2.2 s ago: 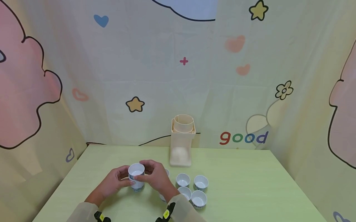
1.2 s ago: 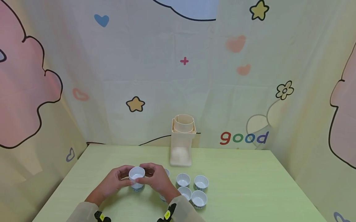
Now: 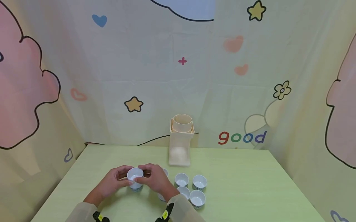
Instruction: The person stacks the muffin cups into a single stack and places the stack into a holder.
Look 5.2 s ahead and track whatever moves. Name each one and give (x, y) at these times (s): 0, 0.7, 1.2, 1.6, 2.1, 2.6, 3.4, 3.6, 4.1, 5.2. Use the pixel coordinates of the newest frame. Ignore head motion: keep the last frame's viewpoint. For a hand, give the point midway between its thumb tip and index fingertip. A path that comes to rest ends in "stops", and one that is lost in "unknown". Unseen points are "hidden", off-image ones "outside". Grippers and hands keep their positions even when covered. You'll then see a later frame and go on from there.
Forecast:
right hand: (141, 169) (146, 169) (153, 167) (162, 169) (174, 170) (184, 174) (196, 182) (198, 185) (198, 190) (197, 192)

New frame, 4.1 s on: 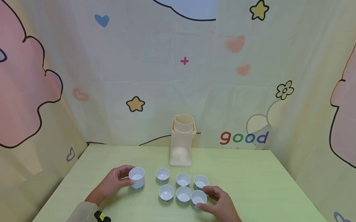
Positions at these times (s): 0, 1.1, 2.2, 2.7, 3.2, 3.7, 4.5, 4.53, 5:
white muffin cup with blue pattern: (199, 199) (199, 198) (200, 198) (196, 194) (189, 191) (180, 187) (166, 179) (165, 179) (157, 174)
right hand: (200, 190) (198, 193) (199, 192) (195, 187) (189, 184) (181, 181) (168, 174) (167, 174) (160, 168)

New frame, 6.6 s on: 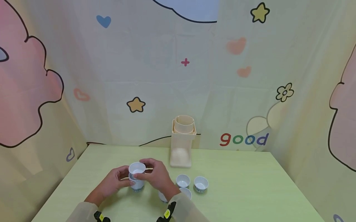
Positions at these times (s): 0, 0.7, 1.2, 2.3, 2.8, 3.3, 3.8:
right hand: (141, 164) (142, 168) (142, 169) (150, 168) (166, 167) (185, 171) (200, 172)

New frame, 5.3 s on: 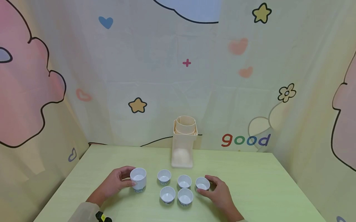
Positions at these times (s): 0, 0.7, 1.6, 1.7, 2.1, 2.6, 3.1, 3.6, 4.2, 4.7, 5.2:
white muffin cup with blue pattern: (202, 184) (203, 184) (201, 182) (200, 182) (197, 180) (192, 179) (185, 178) (177, 174) (165, 170) (156, 168) (149, 167)
right hand: (201, 178) (202, 178) (199, 176) (199, 176) (195, 174) (191, 173) (185, 172) (178, 169) (168, 165) (159, 162) (153, 163)

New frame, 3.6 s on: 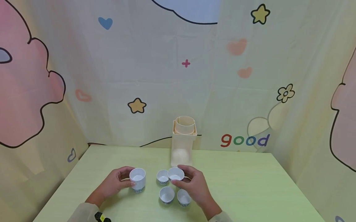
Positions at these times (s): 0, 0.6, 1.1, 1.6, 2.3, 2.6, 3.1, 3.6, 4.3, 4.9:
white muffin cup with blue pattern: (176, 175) (164, 170) (155, 168) (148, 168) (142, 167) (139, 169) (138, 170) (137, 172) stops
right hand: (177, 170) (167, 165) (158, 163) (152, 163) (146, 162) (144, 163) (143, 165) (142, 167) stops

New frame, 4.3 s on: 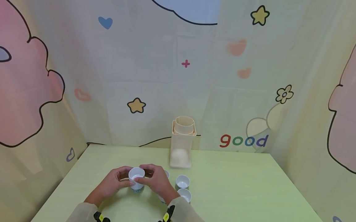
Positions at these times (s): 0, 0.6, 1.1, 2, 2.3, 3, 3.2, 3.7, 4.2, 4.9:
right hand: (142, 168) (142, 169) (145, 171) (171, 169) (178, 171) (187, 182) (188, 184) (185, 189) stops

